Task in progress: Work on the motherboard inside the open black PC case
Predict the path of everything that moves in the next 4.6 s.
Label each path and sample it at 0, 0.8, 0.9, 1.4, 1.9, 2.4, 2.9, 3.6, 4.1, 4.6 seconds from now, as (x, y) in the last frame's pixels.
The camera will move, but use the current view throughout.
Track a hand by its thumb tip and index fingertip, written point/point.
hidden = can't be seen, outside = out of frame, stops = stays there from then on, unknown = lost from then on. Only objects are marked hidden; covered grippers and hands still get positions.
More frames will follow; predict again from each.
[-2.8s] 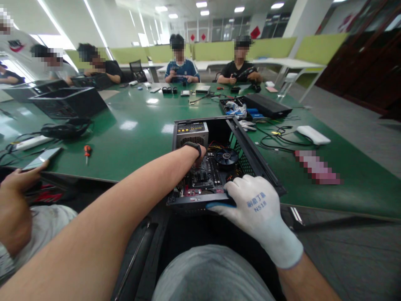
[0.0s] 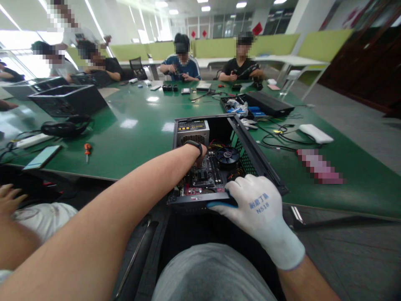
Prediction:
open black PC case: (221, 164) (221, 164) (221, 164) (221, 164) (221, 164) (219, 164) (209, 138) (202, 113) (205, 123) (213, 157)
left hand: (195, 168)/(198, 161) (197, 168)/(199, 161) (197, 168)/(199, 161) (198, 170)/(199, 161) (206, 163)/(205, 162) (216, 149)/(215, 150) (206, 119)/(200, 135) (200, 156)/(192, 167) (192, 130)/(194, 128) (204, 153)/(205, 145)
right hand: (212, 205)/(233, 196) (212, 205)/(233, 197) (212, 205)/(233, 197) (213, 205)/(233, 196) (214, 205)/(232, 196) (222, 204)/(232, 194) (207, 156)/(218, 148) (204, 120)/(206, 113) (202, 140)/(209, 132) (214, 190)/(221, 179)

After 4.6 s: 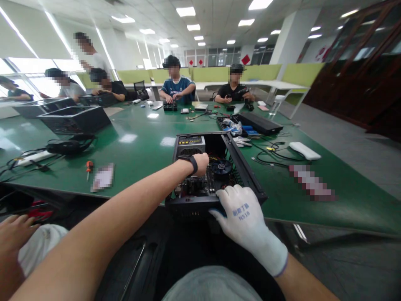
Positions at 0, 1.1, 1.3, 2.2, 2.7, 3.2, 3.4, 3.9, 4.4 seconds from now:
left hand: (203, 171)/(204, 163) (192, 181)/(197, 174) (193, 181)/(197, 174) (211, 181)/(203, 174) unknown

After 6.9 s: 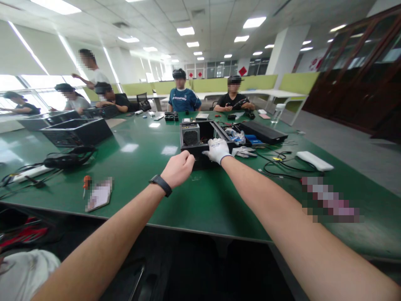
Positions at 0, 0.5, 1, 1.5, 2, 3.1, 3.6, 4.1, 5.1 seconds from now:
open black PC case: (205, 144) (209, 153) (221, 193) (228, 203) stops
left hand: (192, 155)/(190, 164) (191, 155)/(190, 160) (208, 182)/(208, 174) (198, 200)/(202, 192) (202, 205)/(204, 191) stops
right hand: (207, 150)/(210, 144) (206, 164)/(214, 158) (224, 230)/(234, 220) (231, 254)/(238, 241) stops

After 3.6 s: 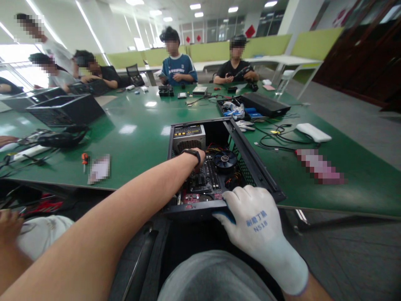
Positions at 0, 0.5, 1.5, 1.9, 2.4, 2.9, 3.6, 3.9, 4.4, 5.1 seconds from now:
open black PC case: (218, 171) (218, 170) (218, 170) (211, 155) (199, 121) (198, 118) (210, 162) (215, 170) stops
right hand: (218, 211)/(225, 201) (218, 211)/(227, 201) (219, 210)/(227, 201) (212, 177)/(222, 170) (200, 130)/(205, 122) (199, 126)/(203, 119) (214, 191)/(220, 183) (219, 210)/(224, 201) stops

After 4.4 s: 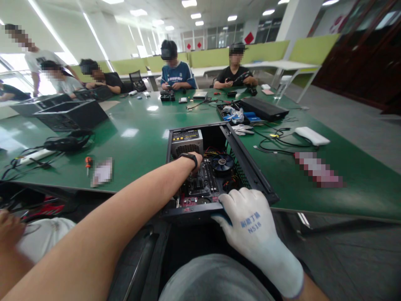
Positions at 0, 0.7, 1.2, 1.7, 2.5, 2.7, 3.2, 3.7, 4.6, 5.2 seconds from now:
open black PC case: (215, 175) (215, 174) (215, 173) (215, 174) (215, 174) (215, 174) (215, 174) (215, 173) (198, 119) (205, 133)
left hand: (190, 178)/(196, 167) (191, 177)/(196, 168) (195, 178)/(197, 167) (203, 177)/(201, 167) (202, 178)/(202, 166) stops
right hand: (218, 214)/(222, 204) (218, 214)/(222, 203) (218, 213)/(222, 203) (218, 214)/(223, 204) (217, 213)/(223, 203) (217, 213)/(223, 203) (218, 213)/(223, 204) (216, 213)/(224, 206) (202, 126)/(205, 119) (203, 146)/(211, 141)

